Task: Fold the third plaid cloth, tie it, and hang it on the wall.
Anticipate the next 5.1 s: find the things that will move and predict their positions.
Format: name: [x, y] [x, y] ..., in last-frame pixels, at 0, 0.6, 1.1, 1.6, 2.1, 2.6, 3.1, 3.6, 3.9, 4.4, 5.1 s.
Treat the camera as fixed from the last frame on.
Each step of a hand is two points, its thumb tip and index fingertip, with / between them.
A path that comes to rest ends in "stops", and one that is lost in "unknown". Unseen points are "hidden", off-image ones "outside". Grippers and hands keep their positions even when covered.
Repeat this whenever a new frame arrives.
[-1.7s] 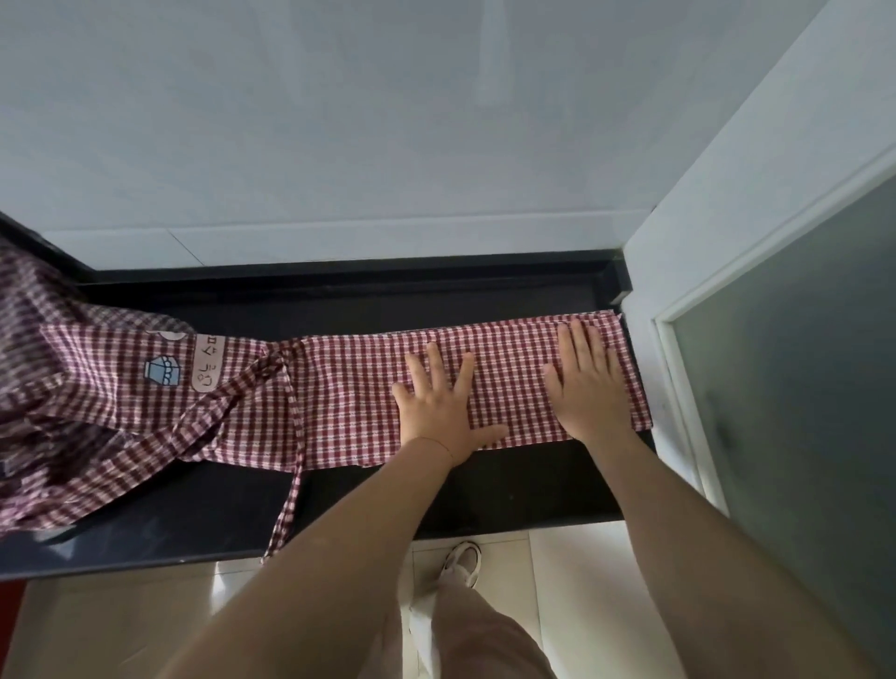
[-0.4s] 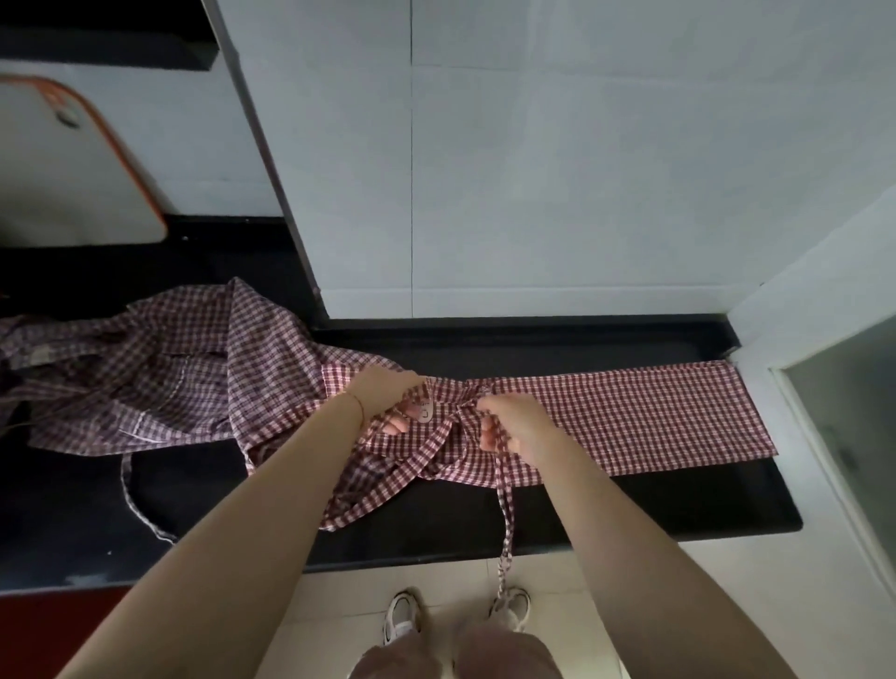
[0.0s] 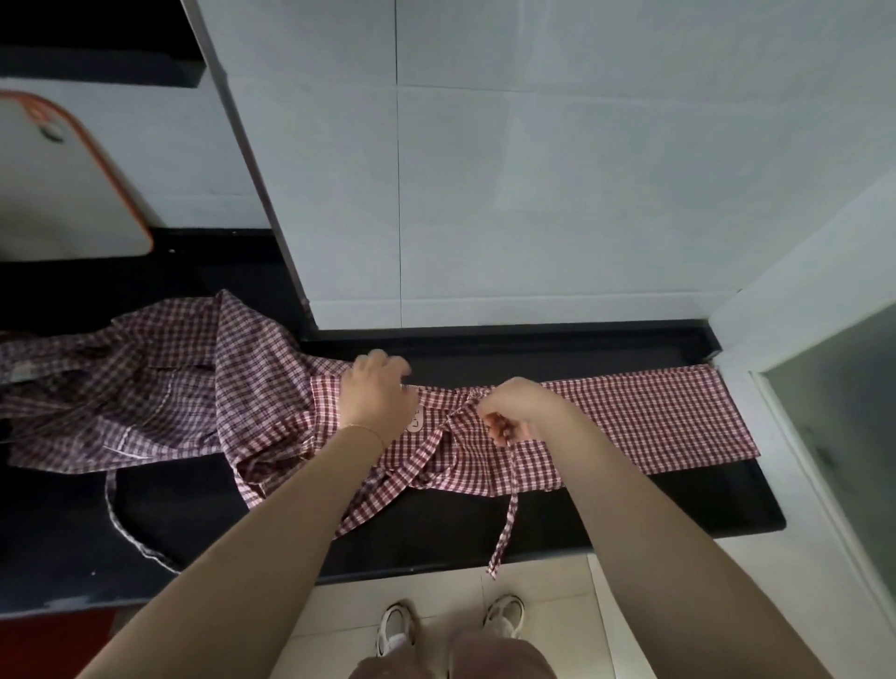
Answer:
red plaid apron with patches: [511, 448] [501, 432] [535, 428] [544, 425] [538, 422] [536, 416] [533, 422] [542, 433] [528, 434] [508, 441] [504, 442]
left hand: [407, 383]/[404, 370] [446, 458]/[447, 410] [418, 407]/[417, 398] [415, 394]/[400, 385] [432, 408]/[417, 409] [419, 395]/[412, 402] [399, 394]/[397, 399] [405, 431]/[395, 401] [375, 414]/[369, 426] [321, 434]/[324, 430] [332, 435]/[338, 406]
right hand: [481, 417]/[479, 421] [610, 320]/[623, 286] [464, 468]/[484, 398] [480, 414]/[483, 385] [467, 388]/[465, 383] [461, 378]/[470, 374] [461, 403]/[464, 389] [461, 437]/[476, 404] [420, 431]/[418, 409] [373, 449]/[364, 454] [351, 406]/[349, 395]

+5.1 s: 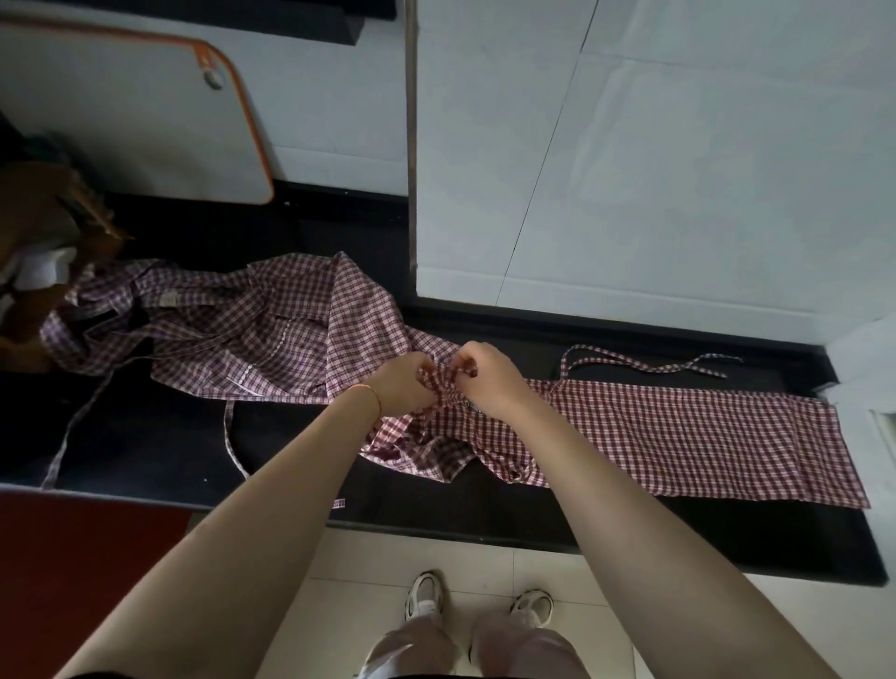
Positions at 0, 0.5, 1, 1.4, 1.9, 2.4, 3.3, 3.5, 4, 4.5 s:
red plaid apron with patches: [602, 434] [599, 432] [588, 432] [576, 435] [581, 435] [581, 435] [601, 434] stops
left hand: [433, 396]/[438, 370] [373, 359]/[380, 358] [353, 352]/[357, 360] [329, 339]/[322, 354] [414, 383]/[415, 356] [379, 383]/[382, 369] [468, 380]/[457, 378] [436, 424]/[454, 388] [443, 440]/[450, 450] [447, 420]/[446, 418]
right hand: [453, 373]/[451, 362] [469, 383]/[470, 363] [429, 389]/[440, 347] [410, 382]/[424, 358] [407, 375]/[412, 349] [460, 382]/[458, 367] [494, 445]/[499, 443] [476, 456]/[484, 442] [480, 426]/[481, 424] [477, 417]/[481, 413]

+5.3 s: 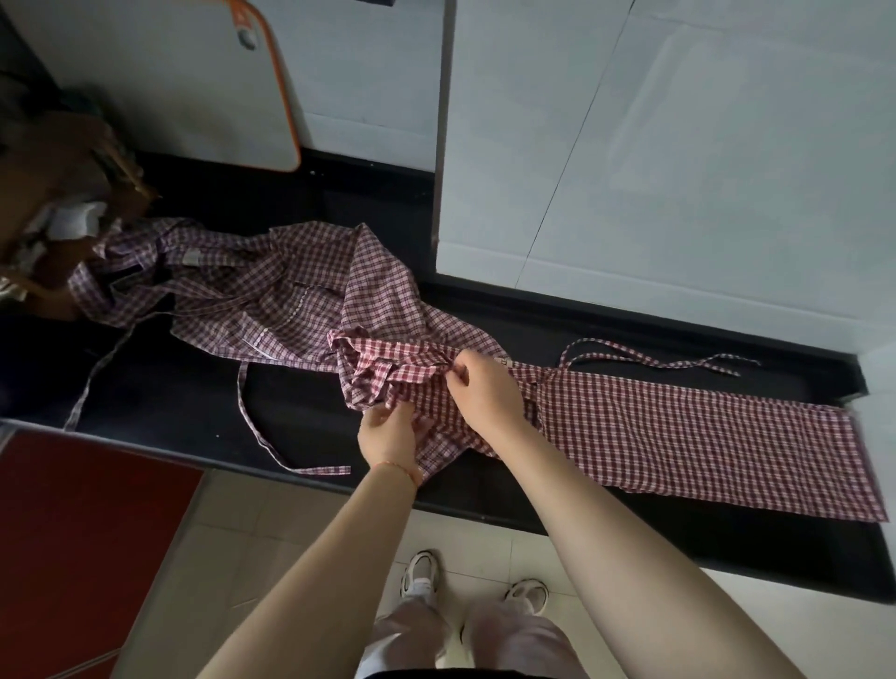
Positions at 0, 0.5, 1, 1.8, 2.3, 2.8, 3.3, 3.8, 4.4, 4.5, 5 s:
red plaid apron with patches: [595, 430] [591, 431] [599, 427] [595, 428] [597, 429] [597, 429] [678, 437] [680, 432] [676, 434] [684, 431] [654, 432]
left hand: [409, 408]/[404, 406] [402, 409]/[404, 401] [439, 422]/[449, 438] [436, 417]/[431, 419] [422, 407]/[386, 429] [402, 368]/[388, 379] [580, 424]/[581, 397] [540, 408]/[521, 370] [560, 414]/[546, 373] [561, 411]/[543, 369] [542, 409]/[534, 365]
right hand: [449, 369]/[455, 377] [457, 405]/[444, 406] [485, 439]/[490, 419] [477, 446]/[474, 413] [478, 446]/[470, 426] [419, 367]/[440, 328] [575, 378]/[571, 376] [644, 418]/[645, 419] [588, 439]/[595, 396] [600, 426]/[611, 414] [547, 420]/[549, 387]

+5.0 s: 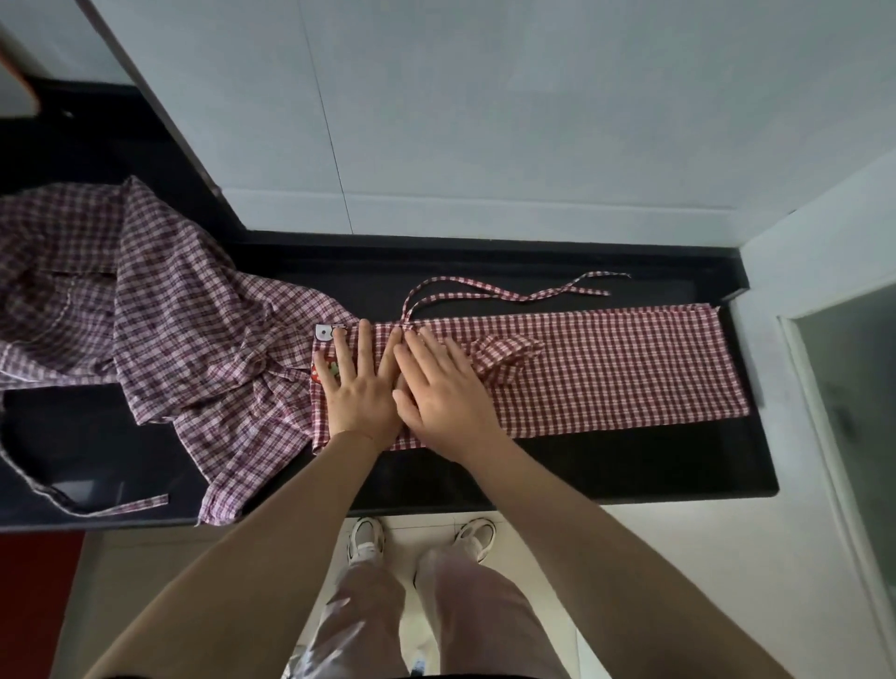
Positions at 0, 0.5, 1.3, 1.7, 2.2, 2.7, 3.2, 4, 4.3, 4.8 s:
red plaid apron with patches: [525, 378] [551, 370] [550, 376] [490, 380] [430, 373] [411, 379] [421, 382] [425, 383] [419, 383] [413, 380]
left hand: [405, 373]/[384, 325] [403, 365]/[389, 323] [574, 382]/[544, 330] [571, 344]/[542, 327] [366, 338]/[362, 332] [304, 362]/[291, 330] [394, 393]/[376, 344] [414, 410]/[378, 345] [398, 388]/[381, 342] [427, 383]/[432, 363]
right hand: [400, 390]/[405, 348] [491, 362]/[502, 331] [682, 359]/[696, 359] [628, 338]/[621, 328] [453, 337]/[442, 341] [489, 370]/[521, 369] [531, 424]/[539, 431] [457, 376]/[478, 338] [513, 355]/[545, 337] [443, 361]/[448, 352]

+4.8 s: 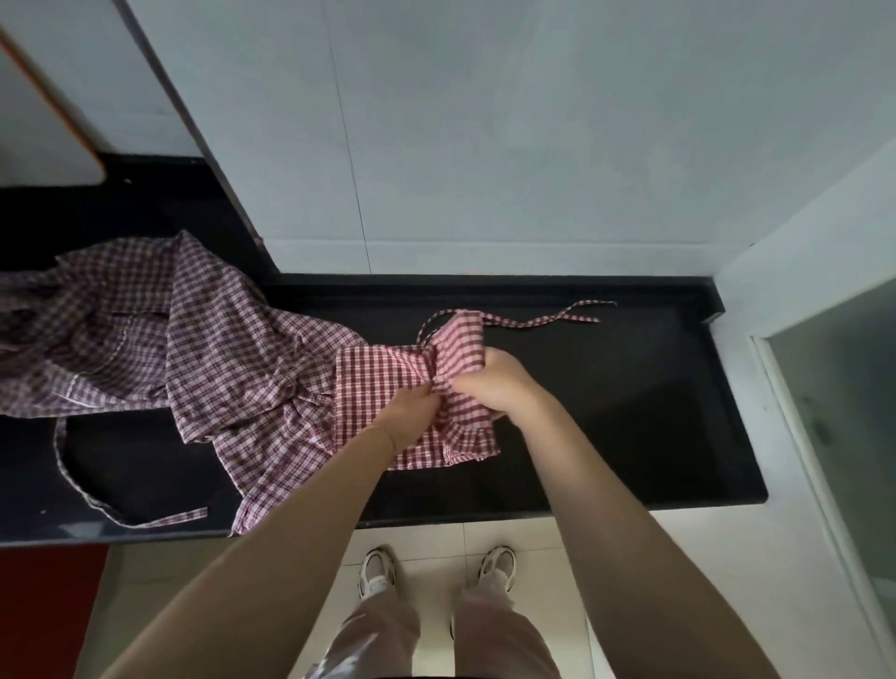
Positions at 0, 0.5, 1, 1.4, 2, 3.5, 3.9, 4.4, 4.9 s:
red plaid apron with patches: [427, 399] [432, 395] [426, 397] [380, 394] [377, 402] [462, 430] [488, 417] [500, 391] [504, 393]
left hand: [439, 402]/[443, 385] [406, 372]/[426, 360] [419, 354]/[411, 318] [345, 386]/[350, 397] [341, 381]/[329, 381] [460, 398]/[449, 401] [458, 398]/[451, 396] [458, 423]/[500, 381] [468, 410]/[474, 392]
right hand: [454, 380]/[458, 372] [483, 364]/[493, 358] [456, 374]/[460, 367] [363, 391]/[382, 373] [392, 396]/[407, 401] [483, 477]/[485, 436] [518, 408]/[511, 409] [499, 450]/[493, 410] [523, 429]/[524, 411]

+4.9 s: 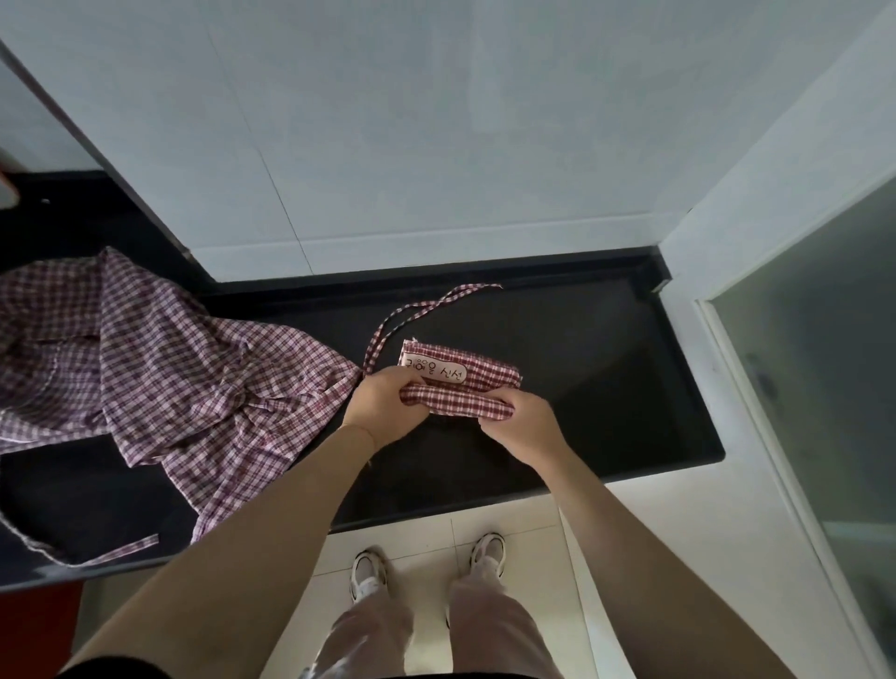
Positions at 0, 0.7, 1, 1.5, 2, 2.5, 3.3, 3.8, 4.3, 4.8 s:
red plaid apron with patches: [458, 382] [469, 381] [470, 377] [472, 381] [453, 323] [388, 259] [315, 221] [274, 209] [281, 170] [272, 190]
left hand: [423, 402]/[427, 384] [440, 355]/[412, 345] [454, 373]/[436, 390] [463, 350]/[452, 363] [449, 274]/[454, 267] [365, 165]/[398, 180] [368, 158]/[347, 129] [247, 106]/[248, 111] [266, 54]/[264, 32] [262, 71]/[282, 50]
right hand: [480, 416]/[480, 398] [499, 388]/[502, 382] [502, 386]/[503, 385] [504, 407]/[502, 400] [444, 322]/[443, 309] [366, 253]/[373, 202] outside/[358, 48] outside [343, 13]/[375, 37] [322, 32]/outside

